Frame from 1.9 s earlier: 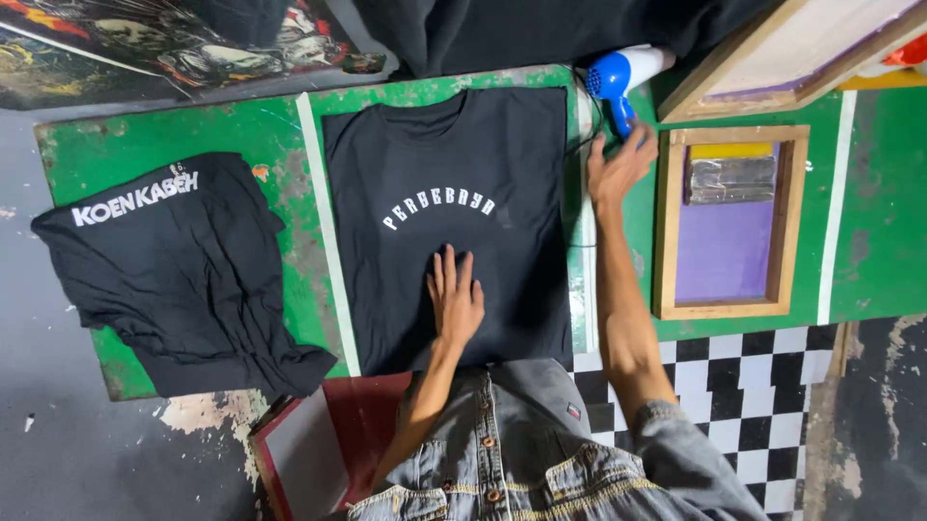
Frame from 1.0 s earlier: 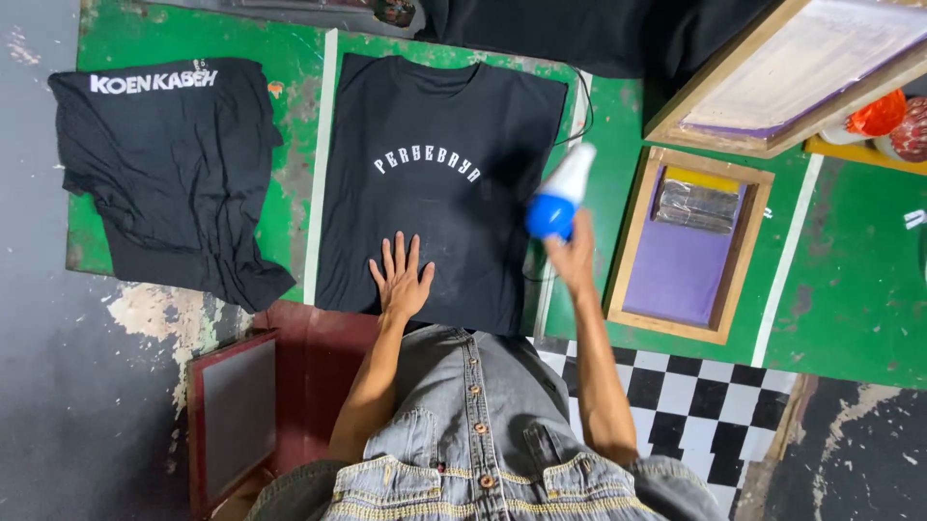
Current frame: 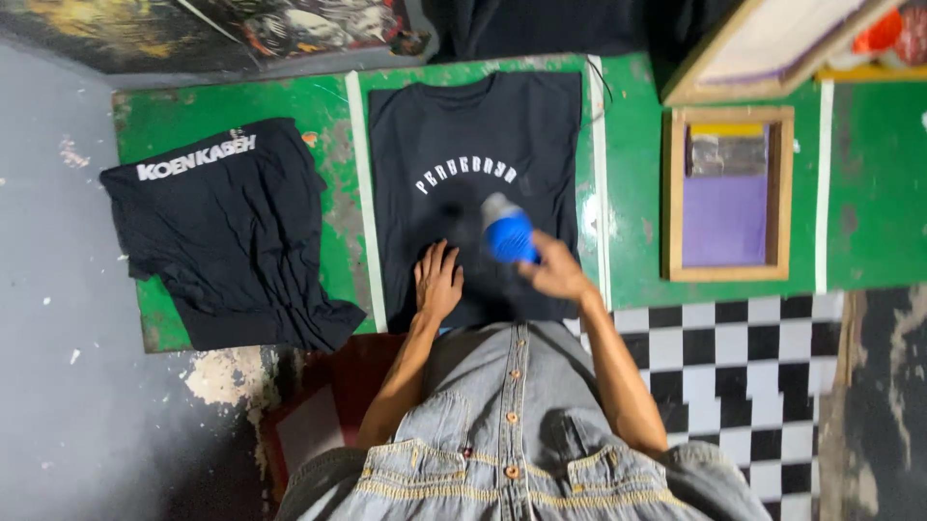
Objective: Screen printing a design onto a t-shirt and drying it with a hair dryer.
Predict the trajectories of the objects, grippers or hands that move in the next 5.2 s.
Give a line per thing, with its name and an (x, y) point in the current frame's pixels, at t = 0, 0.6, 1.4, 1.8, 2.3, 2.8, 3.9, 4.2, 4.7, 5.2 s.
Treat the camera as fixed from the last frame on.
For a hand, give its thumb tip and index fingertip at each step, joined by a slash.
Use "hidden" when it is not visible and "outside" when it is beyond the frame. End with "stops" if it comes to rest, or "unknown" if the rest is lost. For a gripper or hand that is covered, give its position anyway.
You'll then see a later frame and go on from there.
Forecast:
blue and white hair dryer: (508, 234) (479, 254) (501, 208) (458, 230) (502, 212) (448, 246) (514, 205) (469, 243) (530, 212) (531, 217)
left hand: (461, 268)/(457, 249) (445, 267)/(443, 246) (460, 257)/(452, 226) (436, 229)/(428, 190) (463, 257)/(451, 221) (462, 219)/(446, 188) (464, 205)/(459, 174) (482, 222)/(473, 185) (473, 223)/(476, 198) (485, 203)/(478, 172)
right hand: (519, 267)/(519, 257) (466, 275)/(484, 279) (488, 230)/(502, 232) (456, 261)/(464, 249) (491, 239)/(502, 235) (460, 271)/(464, 253) (510, 237)/(521, 231) (481, 269)/(486, 256) (523, 238)/(537, 244) (524, 240)/(535, 253)

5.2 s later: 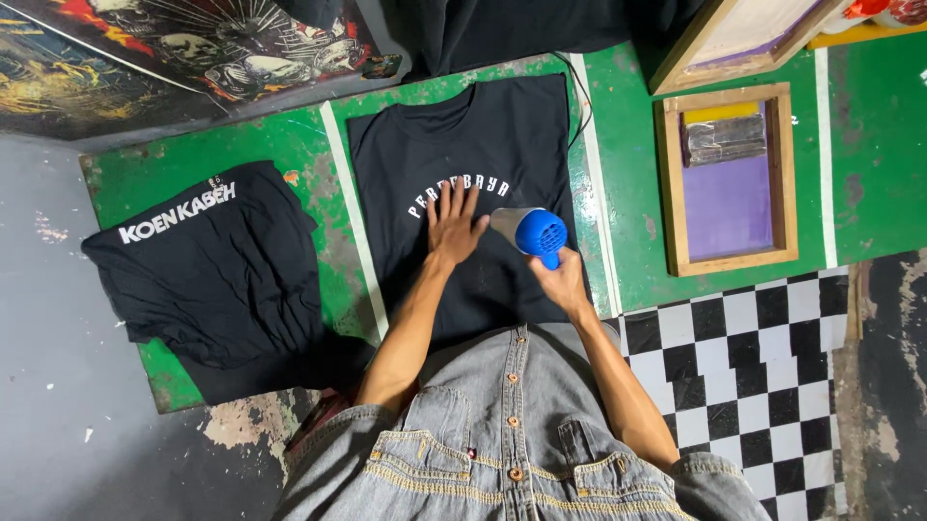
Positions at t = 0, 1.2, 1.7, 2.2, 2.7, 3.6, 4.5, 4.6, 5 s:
blue and white hair dryer: (535, 233) (518, 234) (573, 211) (485, 241) (464, 236) (456, 253) (455, 253) (453, 249) (585, 199)
left hand: (486, 217)/(476, 186) (513, 233)/(515, 203) (508, 228)/(502, 195) (471, 258)/(462, 225) (452, 252)/(436, 215) (445, 233)/(445, 200) (464, 224)/(460, 189) (464, 215)/(458, 181) (468, 227)/(457, 193)
right hand: (530, 255)/(542, 268) (514, 257)/(525, 266) (552, 232)/(557, 245) (483, 269)/(495, 269) (455, 266)/(464, 268) (449, 278)/(462, 281) (458, 274)/(473, 270) (457, 271)/(472, 265) (570, 225)/(579, 230)

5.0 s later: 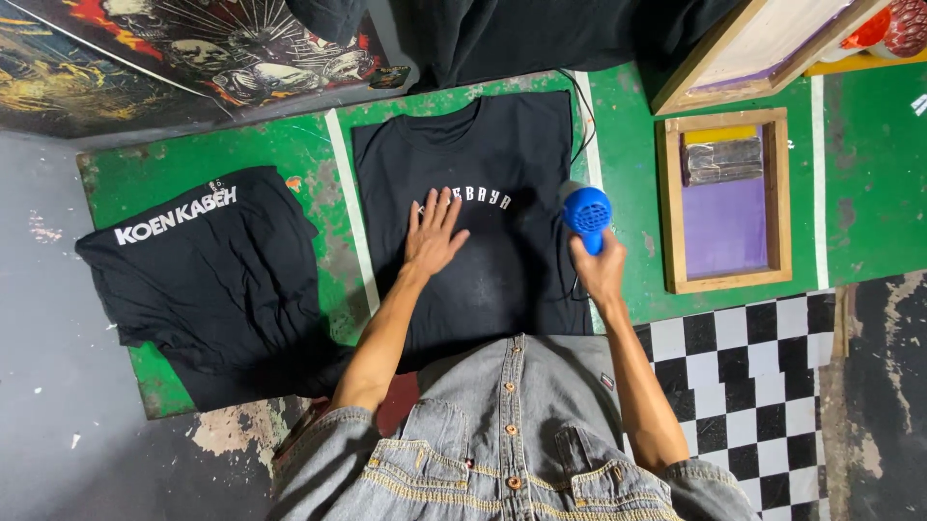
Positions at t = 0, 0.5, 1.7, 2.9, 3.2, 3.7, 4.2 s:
blue and white hair dryer: (587, 211) (432, 298) (476, 279) (550, 232) (560, 238) (509, 254) (473, 277)
left hand: (468, 233)/(458, 199) (508, 280)/(508, 246) (502, 260)/(508, 230) (483, 234)/(484, 205) (479, 233)/(475, 201) (485, 241)/(491, 211) (503, 250)/(505, 216)
right hand: (571, 236)/(579, 242) (449, 322)/(450, 302) (486, 301)/(492, 286) (537, 257)/(548, 259) (547, 263)/(558, 267) (513, 286)/(519, 272) (487, 304)/(488, 286)

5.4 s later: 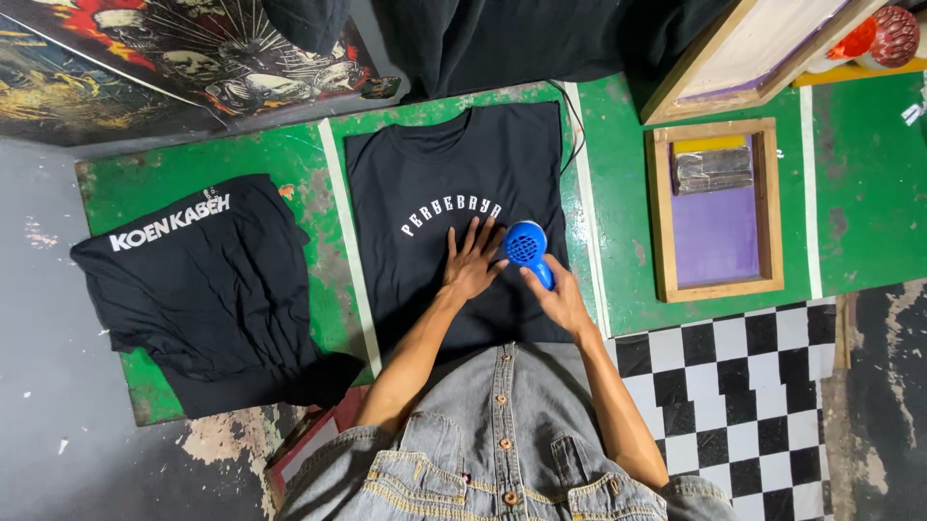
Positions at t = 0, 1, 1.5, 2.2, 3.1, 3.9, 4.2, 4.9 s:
blue and white hair dryer: (526, 246) (493, 263) (478, 273) (482, 250) (508, 233) (471, 259) (497, 242) (442, 291)
left hand: (503, 262)/(502, 229) (480, 247)/(485, 217) (490, 261)/(489, 227) (464, 245)/(464, 207) (459, 229)/(449, 200) (446, 243)/(433, 214) (460, 266)/(445, 235) (446, 256)/(431, 225)
right hand: (520, 274)/(528, 274) (497, 288)/(510, 285) (498, 295)/(499, 282) (479, 281)/(490, 252) (497, 271)/(506, 241) (470, 293)/(477, 277) (487, 274)/(490, 264) (448, 322)/(450, 313)

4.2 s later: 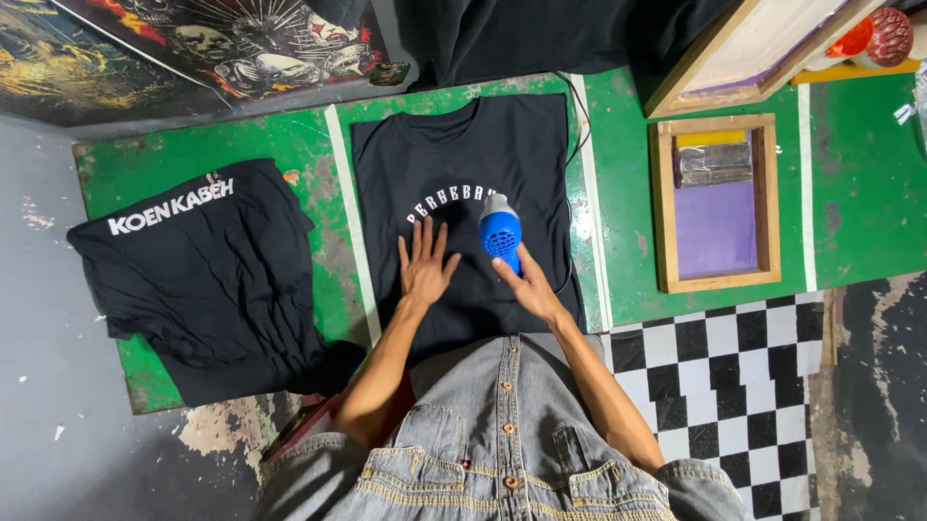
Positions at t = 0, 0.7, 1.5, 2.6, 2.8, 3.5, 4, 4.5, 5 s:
blue and white hair dryer: (500, 232) (443, 279) (456, 275) (453, 266) (446, 275) (476, 252) (465, 256) (514, 233) (475, 252)
left hand: (459, 256)/(445, 225) (445, 245)/(432, 213) (442, 267)/(443, 232) (468, 255)/(456, 221) (459, 241)/(451, 208) (475, 269)/(464, 234) (464, 237)/(461, 204) (477, 248)/(468, 216) (469, 238)/(468, 206)
right hand: (490, 264)/(492, 254) (449, 311)/(451, 301) (462, 305)/(468, 298) (460, 300)/(457, 282) (459, 307)/(456, 290) (470, 281)/(469, 272) (461, 284)/(470, 284) (500, 258)/(499, 254) (471, 277)/(476, 274)

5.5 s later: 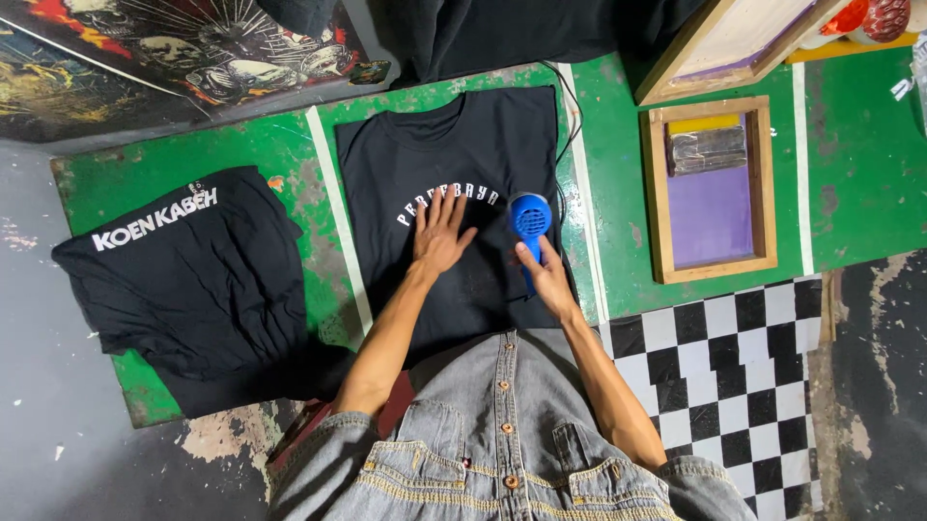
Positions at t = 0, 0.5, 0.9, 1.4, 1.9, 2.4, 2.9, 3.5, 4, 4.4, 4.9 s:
blue and white hair dryer: (530, 219) (466, 248) (530, 215) (466, 251) (531, 217) (470, 248) (541, 214) (458, 258) (569, 204) (443, 266) (528, 224)
left hand: (476, 229)/(464, 196) (482, 239)/(485, 208) (479, 225)/(470, 190) (506, 246)/(505, 213) (486, 221)/(479, 189) (510, 242)/(510, 211) (485, 220)/(482, 189) (490, 238)/(493, 206) (456, 225)/(445, 195) (493, 265)/(492, 232) (451, 221)/(441, 191)
right hand: (510, 246)/(511, 240) (471, 278)/(474, 271) (514, 245)/(523, 237) (469, 283)/(472, 270) (519, 248)/(522, 234) (476, 281)/(480, 266) (524, 242)/(534, 237) (466, 289)/(470, 273) (552, 229)/(548, 224) (455, 295)/(454, 290) (510, 251)/(523, 258)

